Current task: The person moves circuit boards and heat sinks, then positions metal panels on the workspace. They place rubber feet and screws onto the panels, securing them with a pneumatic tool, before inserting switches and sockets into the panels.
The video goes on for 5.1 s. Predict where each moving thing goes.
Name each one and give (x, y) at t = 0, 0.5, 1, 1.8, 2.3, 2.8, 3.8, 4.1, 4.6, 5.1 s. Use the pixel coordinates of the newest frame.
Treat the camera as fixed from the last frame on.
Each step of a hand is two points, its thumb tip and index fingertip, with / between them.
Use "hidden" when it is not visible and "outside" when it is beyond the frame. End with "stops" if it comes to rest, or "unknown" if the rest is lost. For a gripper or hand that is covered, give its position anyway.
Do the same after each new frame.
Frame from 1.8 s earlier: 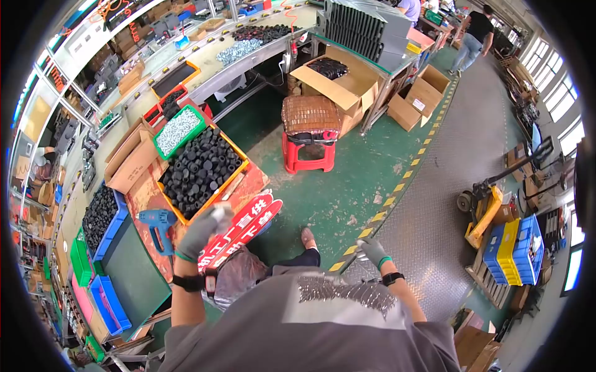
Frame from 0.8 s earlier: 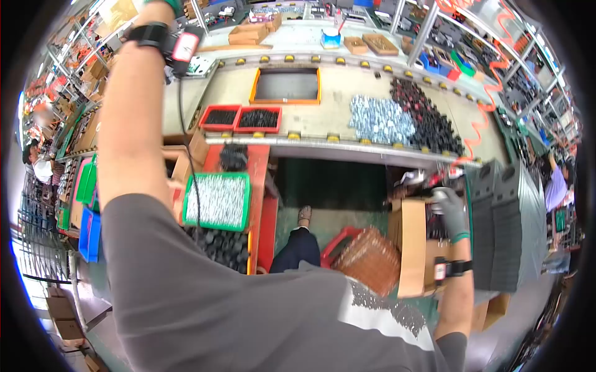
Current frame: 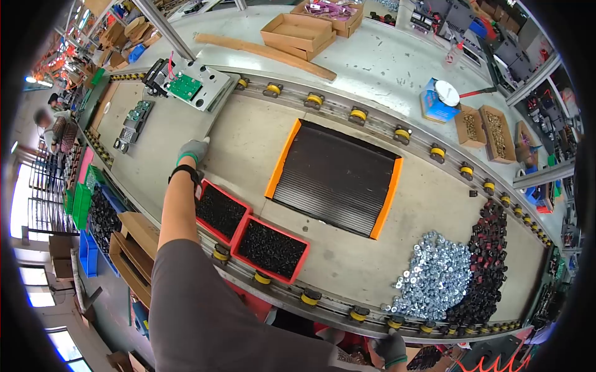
gray work pallet board: (160, 139) (168, 142) (225, 171) (360, 233) (372, 228) (353, 230) (302, 203) (318, 215) (392, 237) (421, 242)
handful of small black screws: hidden hidden hidden (366, 266) (366, 266) (366, 266) (366, 266) (394, 261) (380, 218) hidden
left hand: (208, 139)/(196, 145) (224, 144)/(211, 152) (319, 187)/(297, 192) (431, 276)/(435, 260) (396, 301)/(404, 282) (375, 292)/(381, 272) (316, 266)/(322, 246) (343, 279)/(345, 256) (418, 324)/(426, 310) (373, 329)/(378, 322)
right hand: (393, 330)/(384, 329) (374, 340)/(386, 337) (387, 328)/(379, 329) (420, 312)/(423, 302) (414, 309)/(445, 293) (421, 278)/(428, 273) (348, 289)/(351, 283) (386, 273)/(380, 279) (303, 267)/(296, 269) (273, 245)/(270, 246)

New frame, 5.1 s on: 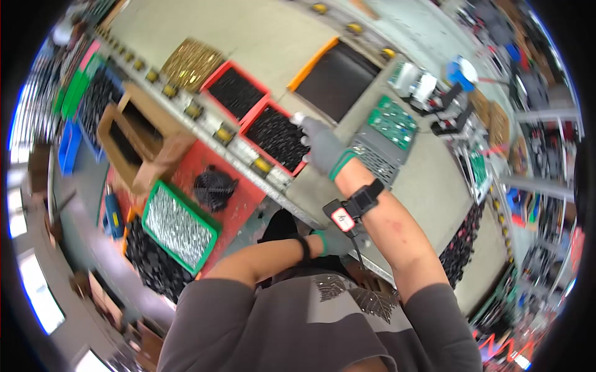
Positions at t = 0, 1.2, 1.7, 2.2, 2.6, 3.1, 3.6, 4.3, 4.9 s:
gray work pallet board: (410, 186) (396, 177) stops
gray plastic panel with circuit board: (380, 149) (374, 165) (358, 180) (355, 144) (333, 126) (375, 56) (428, 104) (411, 70) (412, 88)
gray plastic panel with circuit board: (396, 130) (396, 130) (390, 156) (380, 115) (362, 107) (389, 47) (441, 102) (439, 116) (442, 129)
silver heat sink with green board: (403, 76) (403, 76) (403, 76) (403, 76) (402, 82) (400, 142) (397, 149) stops
silver heat sink with green board: (424, 88) (424, 88) (424, 88) (424, 88) (418, 97) (418, 155) (420, 161) stops
heat sink with black bracket and wire: (441, 100) (441, 100) (437, 137) (436, 138) (428, 205) stops
heat sink with black bracket and wire: (454, 123) (454, 123) (447, 158) (443, 160) (430, 148) (430, 148) (437, 177) (443, 187) (443, 187)
left hand: (360, 245)/(366, 240) (389, 137)/(371, 120) (376, 147)/(373, 142) (358, 112)/(355, 100) (347, 95)/(342, 87) (387, 25)/(379, 29) (445, 80)/(440, 83) (412, 48)/(403, 49) (398, 94)/(403, 87)
right hand: (301, 114)/(292, 122) (459, 86)/(469, 82) (441, 123)/(448, 119) (434, 113)/(440, 110) (408, 85)/(411, 69) (407, 146)/(412, 124) (436, 164)/(442, 158) (440, 146)/(442, 139) (466, 188)/(465, 183)

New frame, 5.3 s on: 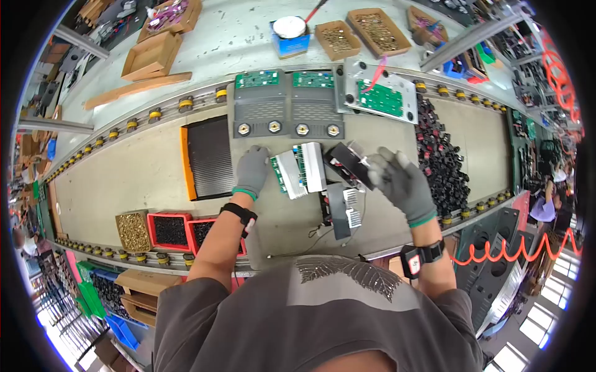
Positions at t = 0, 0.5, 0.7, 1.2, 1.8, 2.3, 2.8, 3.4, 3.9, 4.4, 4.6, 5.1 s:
silver heat sink with green board: (288, 174) (288, 174) (288, 174) (288, 174) (288, 174) (288, 174) (284, 174) (304, 210) (288, 207) (303, 210) (301, 208) (313, 210)
silver heat sink with green board: (311, 167) (311, 167) (311, 167) (311, 167) (311, 167) (311, 167) (306, 163) (329, 196) (339, 211) (430, 178) (428, 171) (399, 141)
heat sink with black bracket and wire: (341, 209) (341, 209) (341, 209) (341, 209) (339, 204) (302, 241) (233, 207) (249, 167) stops
heat sink with black bracket and wire: (352, 165) (352, 165) (352, 165) (352, 165) (346, 158) (369, 173) (374, 181) stops
left hand: (262, 159)/(261, 153) (300, 232)/(313, 218) (316, 257)/(313, 234) (214, 244)/(212, 236) (350, 223)/(330, 206) (297, 251)/(297, 241) (231, 215)/(233, 203) (266, 209)/(253, 201) (304, 216)/(266, 201) (314, 219)/(276, 201) (312, 214)/(281, 202) (319, 215)/(301, 207)
right hand: (399, 152)/(374, 149) (322, 221)/(294, 191) (287, 287)/(271, 236) (370, 199)/(372, 172) (354, 181)/(368, 146) (364, 192)/(384, 160) (291, 195)/(298, 153) (322, 218)/(336, 179) (342, 224)/(342, 191) (441, 189)/(430, 165) (435, 174)/(428, 160) (395, 160)/(407, 133)

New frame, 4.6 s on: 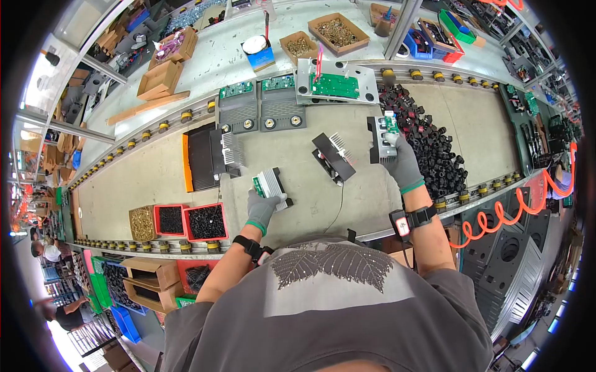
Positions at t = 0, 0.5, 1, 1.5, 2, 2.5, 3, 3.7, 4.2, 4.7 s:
silver heat sink with green board: (271, 189) (277, 187) (271, 176) (269, 178) (269, 178) (270, 179) (278, 179) (310, 142) (321, 123) (321, 120)
silver heat sink with green board: (384, 138) (364, 122) (362, 124) (362, 124) (362, 124) (362, 124) (362, 124) (363, 117) (369, 130) (385, 115)
heat sink with black bracket and wire: (333, 157) (333, 157) (330, 153) (329, 154) (332, 149) (334, 144) (337, 139) (341, 115) stops
left hand: (282, 195)/(257, 186) (283, 192)/(273, 189) (278, 183)/(258, 180) (278, 185)/(257, 180) (278, 185)/(256, 179) (278, 186)/(256, 179) (286, 180)/(272, 180) (320, 147)/(299, 142) (325, 132)/(305, 119) (319, 129)/(309, 118)
right hand: (388, 137)/(382, 126) (362, 140)/(370, 112) (329, 173)/(345, 139) (329, 172)/(345, 138) unknown

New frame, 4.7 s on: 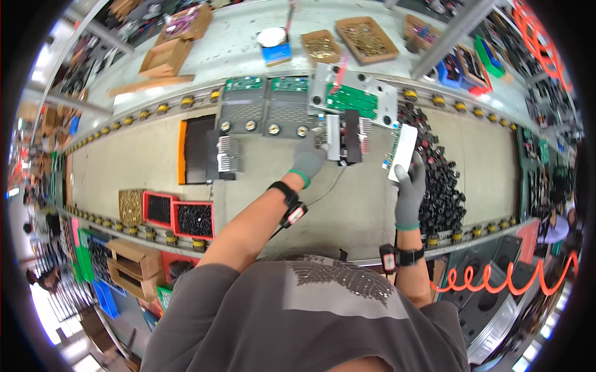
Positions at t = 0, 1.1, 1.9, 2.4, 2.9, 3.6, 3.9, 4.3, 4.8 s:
silver heat sink with green board: (331, 137) (318, 136) (317, 137) (240, 114) (239, 106) stops
silver heat sink with green board: (401, 152) (287, 120) stops
heat sink with black bracket and wire: (221, 154) (216, 135) (223, 159) (225, 158) (224, 158) (346, 125) (343, 134) stops
heat sink with black bracket and wire: (353, 137) (353, 137) (353, 137) (353, 137) (349, 138) (377, 133) stops
left hand: (326, 147)/(318, 132) (219, 144)/(193, 124) (230, 175)/(202, 146) (227, 173)/(200, 148) (228, 174)/(203, 144) (365, 143)/(338, 113) (359, 186)/(352, 160) (326, 252)/(339, 232) (327, 250)/(335, 237)
right hand: (397, 168)/(409, 152) (281, 142)/(297, 123) (303, 156)/(329, 128) (224, 137)/(246, 103) (322, 129)/(353, 105) (370, 151)/(402, 134) (403, 217)/(408, 206) (349, 308)/(350, 306) (345, 273)/(348, 272)

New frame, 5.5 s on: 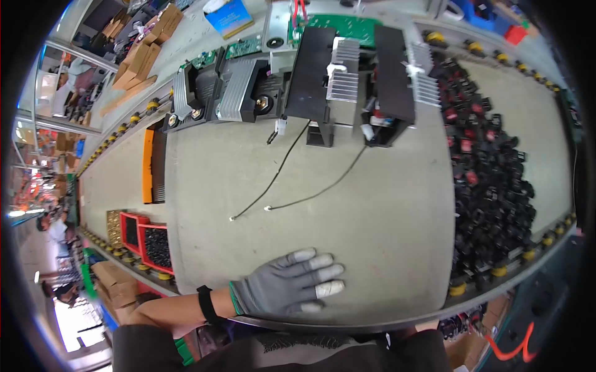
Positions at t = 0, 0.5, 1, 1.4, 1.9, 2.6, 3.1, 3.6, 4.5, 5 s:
heat sink with black bracket and wire: (321, 79) (321, 79) (324, 81) (324, 71) (347, 101) (330, 84) (327, 88) stops
heat sink with black bracket and wire: (399, 82) (399, 82) (399, 82) (396, 84) (403, 99) (387, 89) (389, 94) stops
left hand: (321, 306)/(340, 282) (321, 313)/(334, 290) (333, 184)/(275, 133) (345, 138)/(309, 108) (351, 52)/(317, 62) (314, 133)/(305, 80) (271, 275)/(262, 242) (288, 332)/(282, 318) unknown
right hand: (383, 289)/(391, 287) (379, 341)/(385, 323) unknown

